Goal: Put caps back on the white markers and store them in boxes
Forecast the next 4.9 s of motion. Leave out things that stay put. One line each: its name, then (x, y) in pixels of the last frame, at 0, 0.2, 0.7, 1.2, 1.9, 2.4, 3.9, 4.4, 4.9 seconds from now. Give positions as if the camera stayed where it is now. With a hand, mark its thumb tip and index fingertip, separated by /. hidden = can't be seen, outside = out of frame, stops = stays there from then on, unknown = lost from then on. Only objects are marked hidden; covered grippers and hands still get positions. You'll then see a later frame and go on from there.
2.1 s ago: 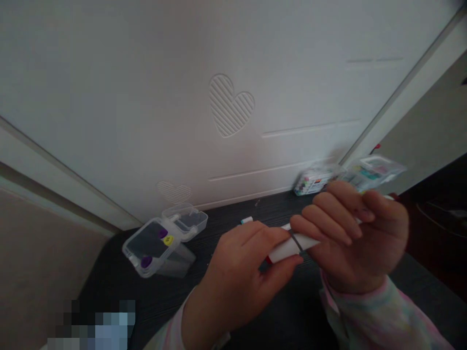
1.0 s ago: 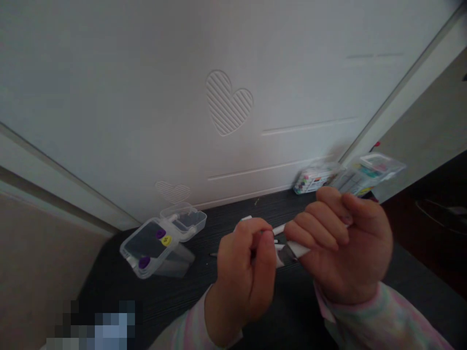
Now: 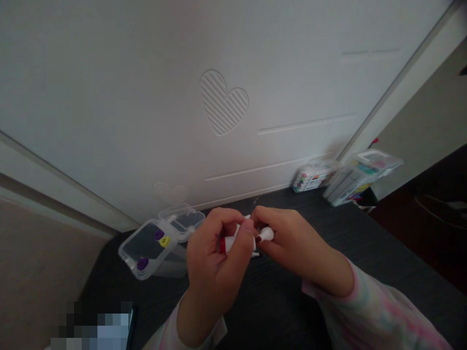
white dual-tip marker (red ink): (266, 234) (266, 236) (259, 234) (259, 215) (298, 217) (301, 259) (294, 279) (295, 255) (254, 200)
white cap with red end: (231, 245) (242, 244) (252, 242) (242, 232) (259, 249) (267, 284) hidden hidden hidden
left hand: (244, 223)/(246, 229) (257, 227)/(259, 229) (264, 232)/(267, 222) (253, 224)/(257, 218) (279, 247)/(274, 227) (284, 279)/(291, 264) unknown
right hand: (248, 230)/(255, 235) (251, 233)/(249, 236) (257, 232)/(245, 226) (259, 219)/(246, 198) (327, 182)/(320, 184) (335, 204)/(333, 206) (318, 213)/(331, 218) (315, 204)/(319, 195) unknown

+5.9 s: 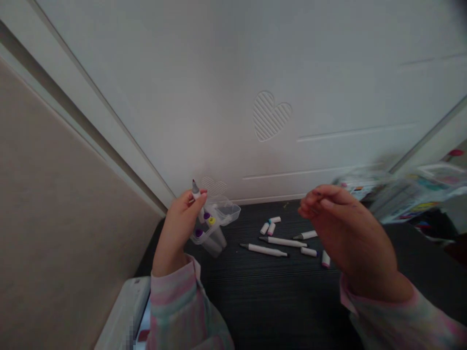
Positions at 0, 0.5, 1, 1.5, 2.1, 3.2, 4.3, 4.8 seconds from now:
white dual-tip marker (teal ink): (283, 242) (283, 242) (283, 242) (283, 242) (283, 242) (302, 228) (335, 190) (344, 189)
left hand: (207, 195)/(207, 193) (212, 204)/(211, 206) (211, 203)/(203, 200) (234, 207)/(232, 199) (284, 238)/(283, 244) (301, 243)/(312, 230) (277, 205)/(279, 205) (269, 229)/(268, 223)
right hand: (317, 202)/(317, 193) (308, 203)/(307, 199) (318, 197)/(319, 193) (347, 185)/(353, 181) (352, 182)/(358, 179) (323, 203)/(303, 197) (328, 189)/(324, 185) (343, 181)/(338, 178)

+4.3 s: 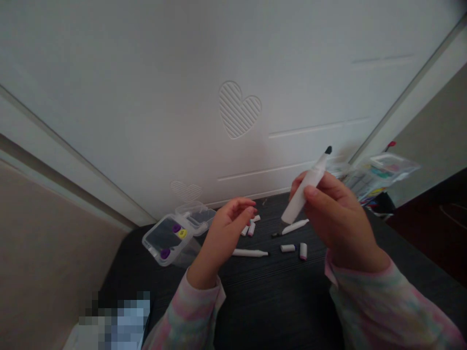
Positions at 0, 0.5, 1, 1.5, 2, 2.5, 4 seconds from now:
white dual-tip marker (teal ink): (306, 190) (315, 188) (314, 185) (329, 173) (358, 159) (377, 172) (327, 197)
white cap with teal end: (245, 229) (244, 227) (244, 226) (242, 220) (240, 202) (272, 192) (267, 193)
left hand: (254, 208)/(256, 206) (249, 231)/(249, 223) (247, 229)/(245, 226) (246, 223)/(246, 221) (241, 204)/(238, 190) (265, 195)/(266, 184) (264, 203)/(269, 191)
right hand: (300, 189)/(296, 185) (314, 180)/(308, 177) (308, 181)/(305, 177) (333, 166)/(333, 166) (372, 155)/(375, 149) (391, 163)/(398, 162) (295, 199)/(291, 211)

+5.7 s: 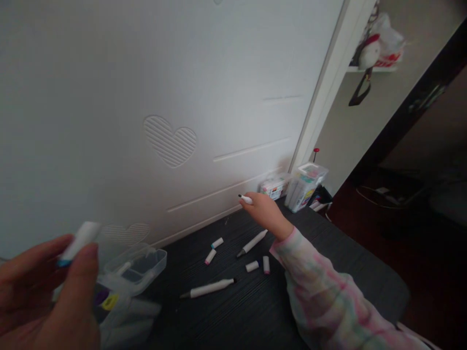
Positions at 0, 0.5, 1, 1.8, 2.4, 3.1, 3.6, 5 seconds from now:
white dual-tip marker (teal ink): (249, 200) (247, 198) (271, 194) (289, 209) (280, 219) (267, 228) (184, 200) hidden
white cap with teal end: hidden hidden (176, 227) (237, 239) (254, 252) (239, 260) (143, 264) hidden
right hand: (241, 201)/(242, 205) (239, 201)/(236, 200) (259, 178)/(250, 189) (300, 176)/(305, 193) (287, 183)/(289, 201) (287, 186)/(266, 206) (294, 186)/(236, 191) (268, 212)/(230, 198)

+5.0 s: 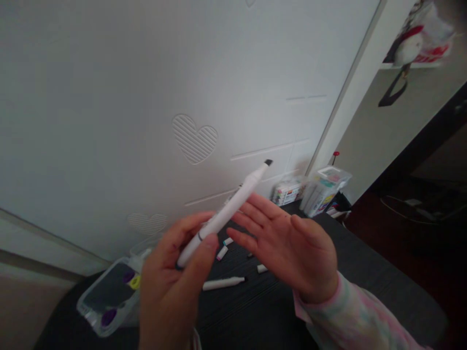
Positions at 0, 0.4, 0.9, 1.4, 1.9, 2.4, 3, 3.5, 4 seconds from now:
white dual-tip marker (teal ink): hidden (277, 232) (282, 236) (277, 243) (275, 241) (277, 236) (279, 243) (281, 270) hidden
white cap with teal end: hidden (232, 259) (234, 261) (222, 264) (222, 263) (229, 262) (254, 267) hidden hidden
right hand: (292, 211)/(252, 194) (290, 216)/(260, 205) (296, 221)/(264, 215) (288, 230)/(259, 220) (283, 228)/(262, 232) (275, 227)/(267, 225) (287, 197)/(281, 198) (300, 197)/(310, 239) (298, 200)/(311, 238)

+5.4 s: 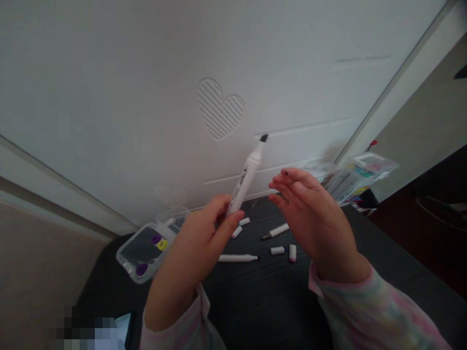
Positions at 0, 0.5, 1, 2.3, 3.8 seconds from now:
white dual-tip marker (teal ink): (246, 180) (165, 158) (175, 175) (218, 180) (243, 212)
white cap with teal end: hidden (199, 206) (201, 220) hidden hidden
white cap with teal end: (244, 222) (244, 222) (244, 222) (247, 220) (307, 200)
left hand: (242, 216)/(242, 212) (195, 191)/(194, 181) (190, 198)/(194, 176) (222, 205)/(225, 191) (237, 212)/(230, 225)
right hand: (291, 185)/(288, 174) (233, 236)/(227, 231) (247, 224)/(241, 223) (251, 223)/(240, 220) (314, 202)/(319, 186)

